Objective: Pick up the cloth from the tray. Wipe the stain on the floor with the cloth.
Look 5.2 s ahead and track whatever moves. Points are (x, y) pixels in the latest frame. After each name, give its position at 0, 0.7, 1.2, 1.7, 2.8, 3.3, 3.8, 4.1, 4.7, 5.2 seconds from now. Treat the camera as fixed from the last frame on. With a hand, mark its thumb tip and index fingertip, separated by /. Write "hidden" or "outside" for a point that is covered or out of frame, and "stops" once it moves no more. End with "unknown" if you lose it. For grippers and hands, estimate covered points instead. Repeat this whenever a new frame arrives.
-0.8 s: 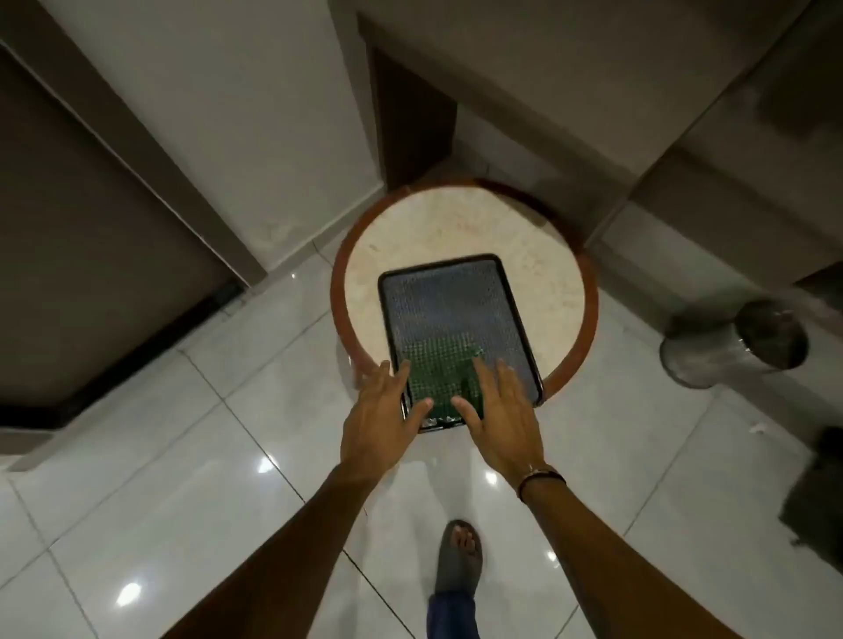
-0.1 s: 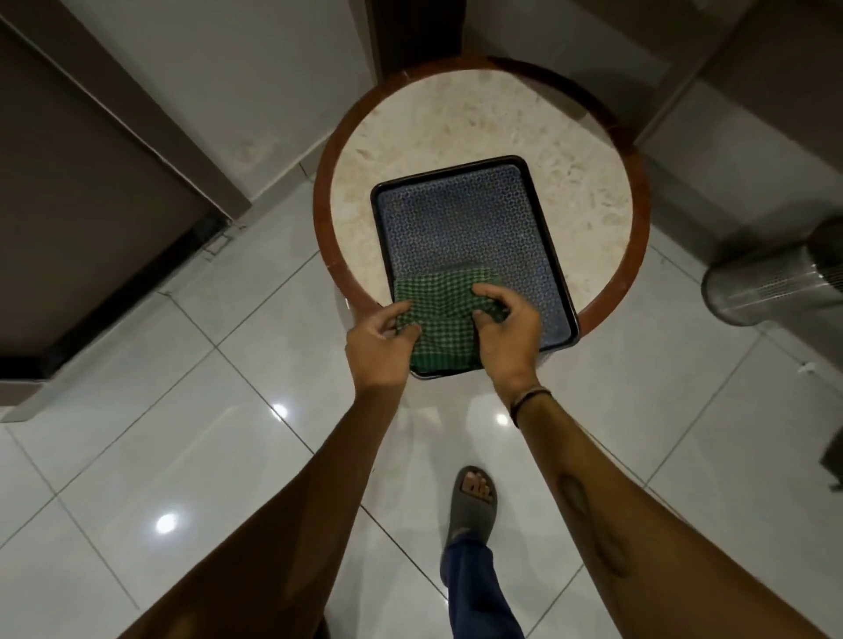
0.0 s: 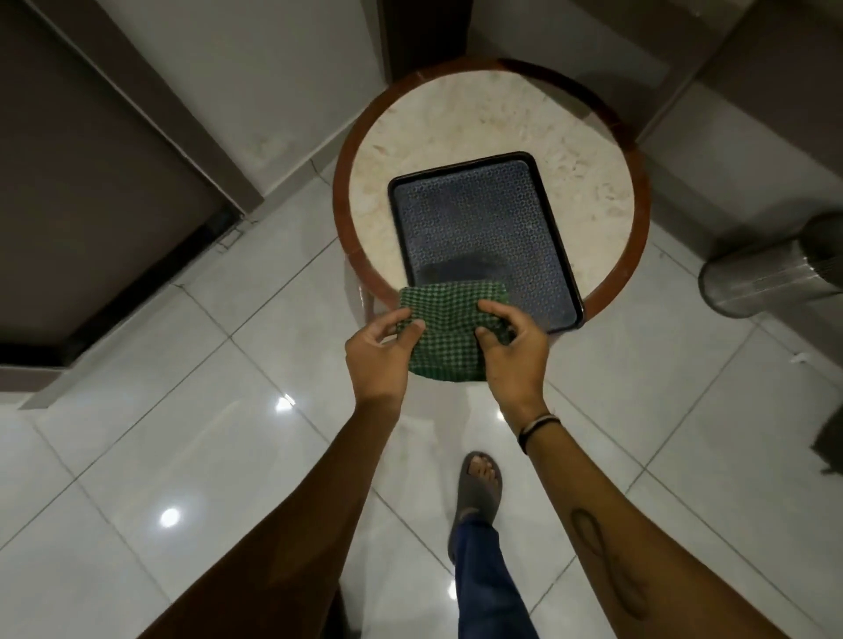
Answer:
green checkered cloth: (453, 329) outside (357, 541) (375, 521) (417, 513) (410, 492) (397, 472) (358, 444) (343, 474) (336, 472)
left hand: (415, 328)/(407, 309) outside/(277, 637) (329, 551)/(335, 522) (344, 548)/(326, 496) (342, 548)/(317, 489) (343, 541)/(313, 487) (331, 518)/(301, 481) stops
right hand: (479, 336)/(476, 309) outside/(341, 635) (380, 548)/(378, 526) (360, 530)/(375, 499) (401, 515)/(416, 490) (395, 495)/(408, 469) (381, 476)/(397, 452) (340, 448)/(353, 422) (333, 489)/(331, 460) (323, 487)/(323, 459)

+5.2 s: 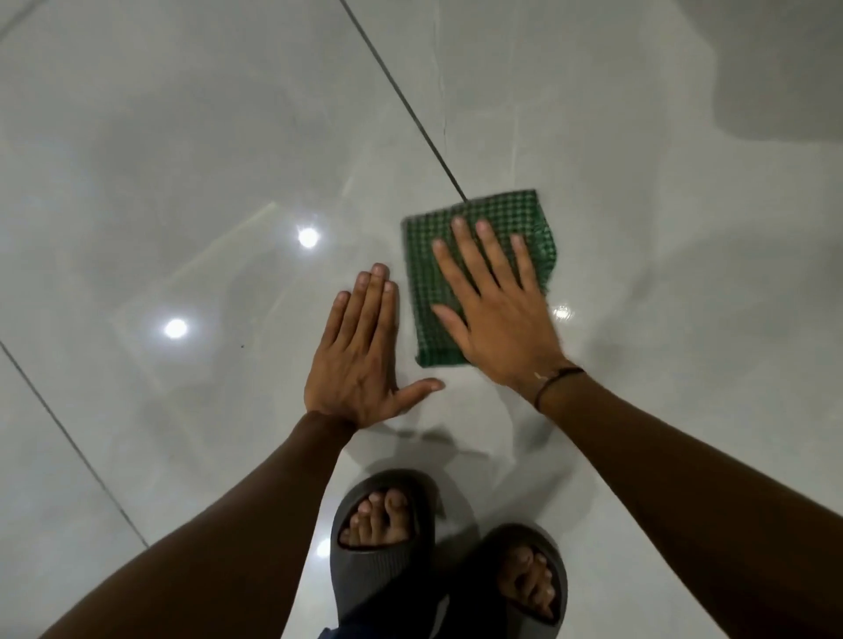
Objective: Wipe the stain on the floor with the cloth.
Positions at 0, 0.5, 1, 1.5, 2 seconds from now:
green checkered cloth: (478, 275) (559, 258) (701, 270) (732, 335) (563, 367)
left hand: (438, 376)/(381, 284) (436, 375)/(382, 280) (432, 374)/(388, 284) (434, 372)/(399, 286) (536, 381)/(498, 376)
right hand: (437, 304)/(449, 238) (513, 273)/(527, 210) (665, 230)/(737, 221) (680, 313)/(739, 296) (579, 394)/(640, 366)

